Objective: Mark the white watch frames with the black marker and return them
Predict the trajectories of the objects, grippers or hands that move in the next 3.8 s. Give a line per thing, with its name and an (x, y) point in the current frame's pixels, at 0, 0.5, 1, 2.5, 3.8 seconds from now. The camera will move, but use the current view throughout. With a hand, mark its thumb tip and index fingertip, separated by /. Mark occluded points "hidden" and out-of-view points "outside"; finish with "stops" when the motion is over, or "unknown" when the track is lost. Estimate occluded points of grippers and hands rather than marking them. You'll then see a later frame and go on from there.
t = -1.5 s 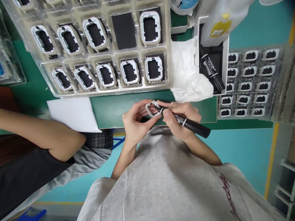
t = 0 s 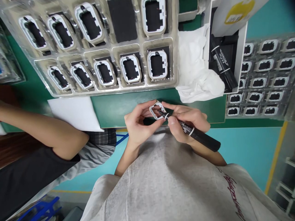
black marker: (193, 132) (192, 132) hidden (201, 120) (225, 128)
white watch frame: (158, 110) (158, 111) (152, 110) (153, 111) (171, 104)
crumpled white tissue: (196, 69) (196, 69) (196, 69) (199, 74) (197, 86)
left hand: (171, 119)/(156, 103) (169, 117)/(156, 102) (163, 120)/(151, 101) (165, 120)/(154, 102) (176, 110)/(175, 94)

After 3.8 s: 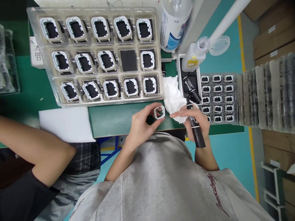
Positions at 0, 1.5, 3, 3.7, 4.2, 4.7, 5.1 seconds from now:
black marker: (195, 124) (194, 126) (187, 124) (199, 123) (193, 123) (191, 123) (188, 124)
white watch frame: (159, 112) (172, 113) (171, 116) (162, 114) stops
left hand: (163, 117)/(162, 105) (179, 117)/(171, 105) (168, 121)/(179, 104) (167, 121)/(170, 101) (167, 125)/(167, 104) (167, 123)/(171, 106) (168, 124)/(165, 105)
right hand: (184, 118)/(177, 117) (181, 116)/(183, 114) (175, 114)/(177, 116) (183, 112)/(189, 116) (176, 114)/(182, 116) (176, 113)/(178, 115) (176, 112)/(177, 114)

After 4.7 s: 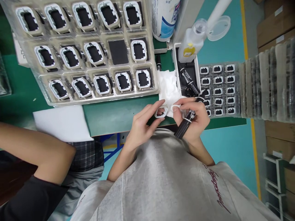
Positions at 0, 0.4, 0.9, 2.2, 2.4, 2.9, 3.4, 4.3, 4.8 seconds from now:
black marker: (189, 117) (186, 118) (209, 124) (186, 153) (187, 153) (187, 154) (186, 154) (185, 155) (186, 147)
white watch frame: (161, 112) (159, 111) (155, 113) (151, 122) (152, 123) (153, 121) stops
crumpled white tissue: (169, 91) (169, 91) (175, 93) stops
left hand: (165, 118)/(168, 100) (166, 120)/(161, 99) (167, 125)/(157, 104) (165, 136)/(152, 111) (165, 132)/(152, 111) (163, 132)/(151, 111) (166, 130)/(154, 108) (166, 130)/(152, 105) (159, 126)/(150, 106)
right hand: (173, 107)/(175, 109) (173, 106)/(175, 108) (197, 113)/(198, 102) (161, 142)/(166, 141) (162, 139)/(166, 136) (162, 142)/(167, 146) unknown

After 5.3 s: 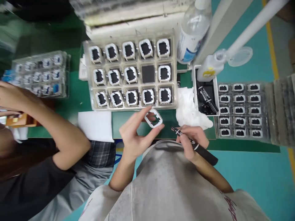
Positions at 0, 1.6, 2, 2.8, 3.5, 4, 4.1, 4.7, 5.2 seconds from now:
black marker: (196, 146) (198, 133) (194, 134) (184, 135) (185, 136) (185, 135) (184, 135) (183, 137) (182, 137)
white watch frame: (153, 118) hidden (145, 73) stops
white watch frame: (165, 73) (167, 65) (162, 125) (162, 122) stops
left hand: (163, 122)/(154, 105) (165, 72)/(169, 60) (169, 133)/(164, 119) (164, 126)/(162, 117) stops
right hand: (180, 135)/(181, 131) (184, 122)/(183, 122) unknown

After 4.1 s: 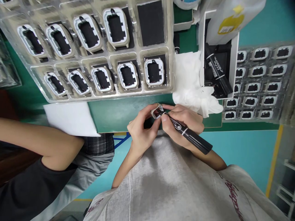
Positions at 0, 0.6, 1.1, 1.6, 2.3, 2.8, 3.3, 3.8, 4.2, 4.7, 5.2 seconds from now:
black marker: (186, 131) (184, 133) (182, 132) (182, 132) (186, 133) (186, 133) (186, 133) (188, 133) (188, 134) (187, 143) (185, 143)
left hand: (160, 116)/(157, 106) (159, 116)/(156, 106) (158, 116)/(156, 107) (158, 116)/(157, 107) (164, 116)/(156, 105) (161, 116)/(156, 107) (160, 116)/(157, 107) (159, 116)/(159, 107) (160, 116)/(158, 107) (165, 126)/(156, 104) (165, 127)/(155, 100)
right hand: (161, 114)/(163, 122) (161, 114)/(163, 122) (161, 113)/(163, 122) (161, 113)/(164, 123) (161, 114)/(164, 124) (161, 115)/(164, 124) (161, 114)/(165, 123) (163, 114)/(166, 124) (163, 115)/(165, 124) (164, 126)/(166, 135) (163, 126)/(166, 134)

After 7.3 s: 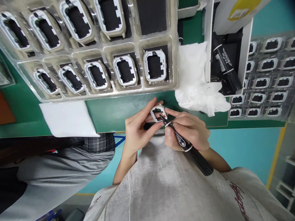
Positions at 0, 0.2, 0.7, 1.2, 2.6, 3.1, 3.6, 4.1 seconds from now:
black marker: (188, 146) (186, 144) (184, 142) (182, 142) hidden (207, 133) stops
white watch frame: (159, 114) (159, 114) (161, 113) (161, 113) (148, 107) (155, 22) stops
left hand: (166, 124)/(157, 97) (168, 125)/(157, 100) (164, 122)/(158, 101) (164, 121)/(159, 101) (162, 120)/(148, 92) (145, 11)/outside outside outside

